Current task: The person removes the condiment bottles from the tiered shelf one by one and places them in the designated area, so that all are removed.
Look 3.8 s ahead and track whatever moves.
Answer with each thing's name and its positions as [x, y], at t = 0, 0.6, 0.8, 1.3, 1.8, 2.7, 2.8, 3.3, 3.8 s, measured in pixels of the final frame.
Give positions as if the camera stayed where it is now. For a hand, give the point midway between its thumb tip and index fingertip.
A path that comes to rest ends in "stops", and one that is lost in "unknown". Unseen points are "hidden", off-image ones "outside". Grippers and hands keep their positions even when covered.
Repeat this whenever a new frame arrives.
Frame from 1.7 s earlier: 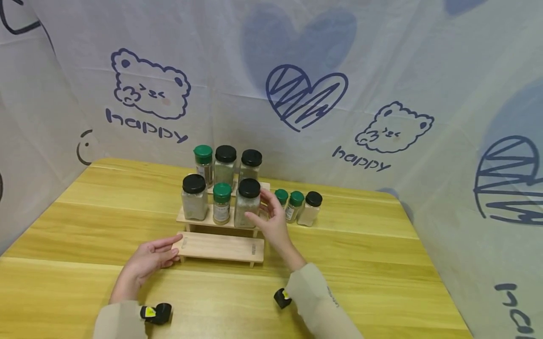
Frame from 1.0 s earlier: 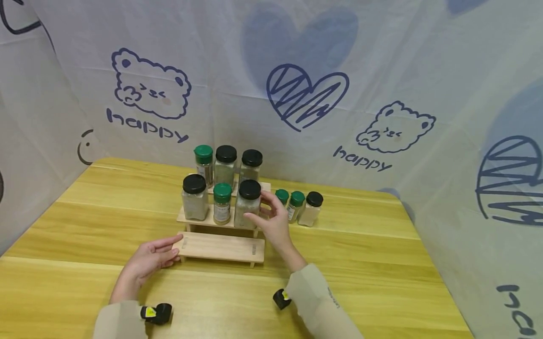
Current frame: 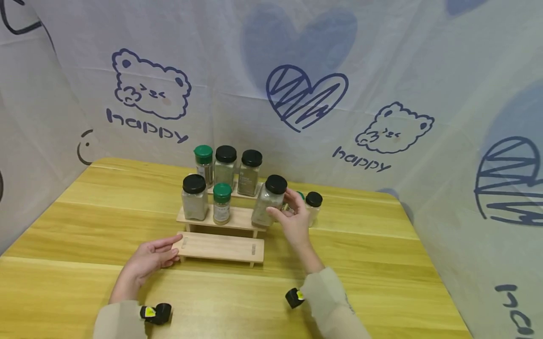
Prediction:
square spice jar with black lid: [270, 201] [284, 205] [286, 208] [283, 216] [279, 220] stops
right hand: [273, 196] [288, 201] [290, 204] [285, 211] [280, 215] [280, 214] [281, 213] [284, 216] [290, 219]

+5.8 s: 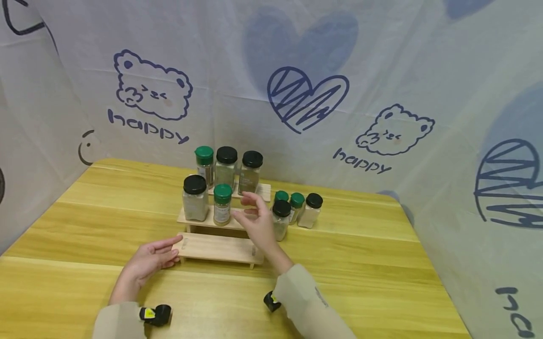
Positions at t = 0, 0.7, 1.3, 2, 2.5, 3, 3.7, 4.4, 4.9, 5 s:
round spice bottle with green lid: [222, 204] [222, 205] [222, 205] [231, 205] [242, 210] [257, 212] [277, 219] [301, 222] stops
right hand: [238, 201] [226, 196] [224, 196] [232, 197] [243, 200] [258, 201] [279, 208] [301, 213] stops

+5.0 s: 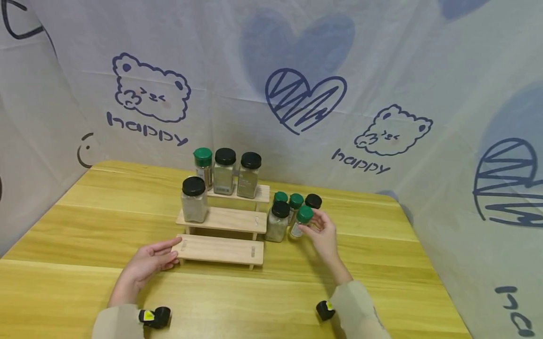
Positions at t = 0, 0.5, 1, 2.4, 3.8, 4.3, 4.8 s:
right hand: [300, 215] [296, 215] [294, 216] [300, 225] [271, 220] [265, 219] [254, 212]

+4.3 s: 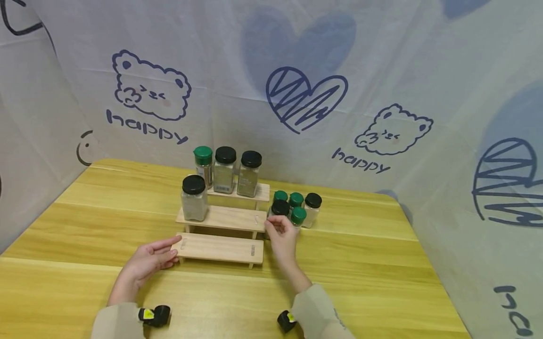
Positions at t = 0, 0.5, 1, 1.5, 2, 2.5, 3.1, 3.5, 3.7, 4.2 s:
black-lidded jar of pale powder: [194, 199] [194, 199] [194, 199] [194, 199] [195, 199] [197, 198] [200, 200] [198, 202] [201, 203] [217, 208]
right hand: [265, 218] [254, 211] [234, 202] [211, 196] [197, 193] [201, 194] [205, 194] [202, 195] [205, 195] [222, 200]

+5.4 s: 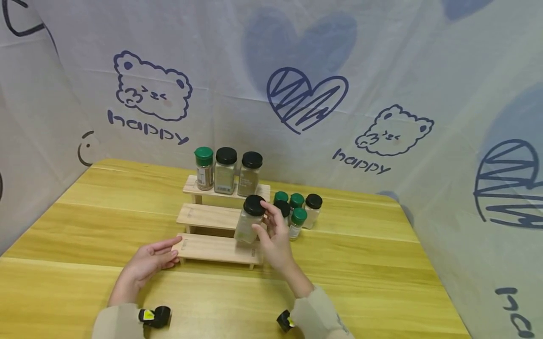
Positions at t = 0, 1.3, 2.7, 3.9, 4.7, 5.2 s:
black-lidded jar of pale powder: [250, 219] [289, 227] [314, 226] stops
right hand: [256, 211] [294, 220] [317, 218] [314, 218] [319, 219] [318, 228]

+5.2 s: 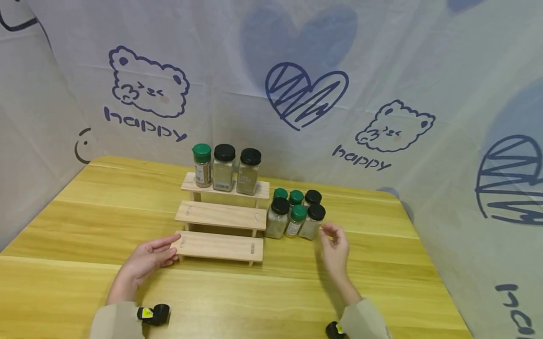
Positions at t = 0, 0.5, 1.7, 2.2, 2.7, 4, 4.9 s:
right hand: [318, 226] [301, 229] [267, 206] [262, 192] [256, 173] [251, 162] [256, 162]

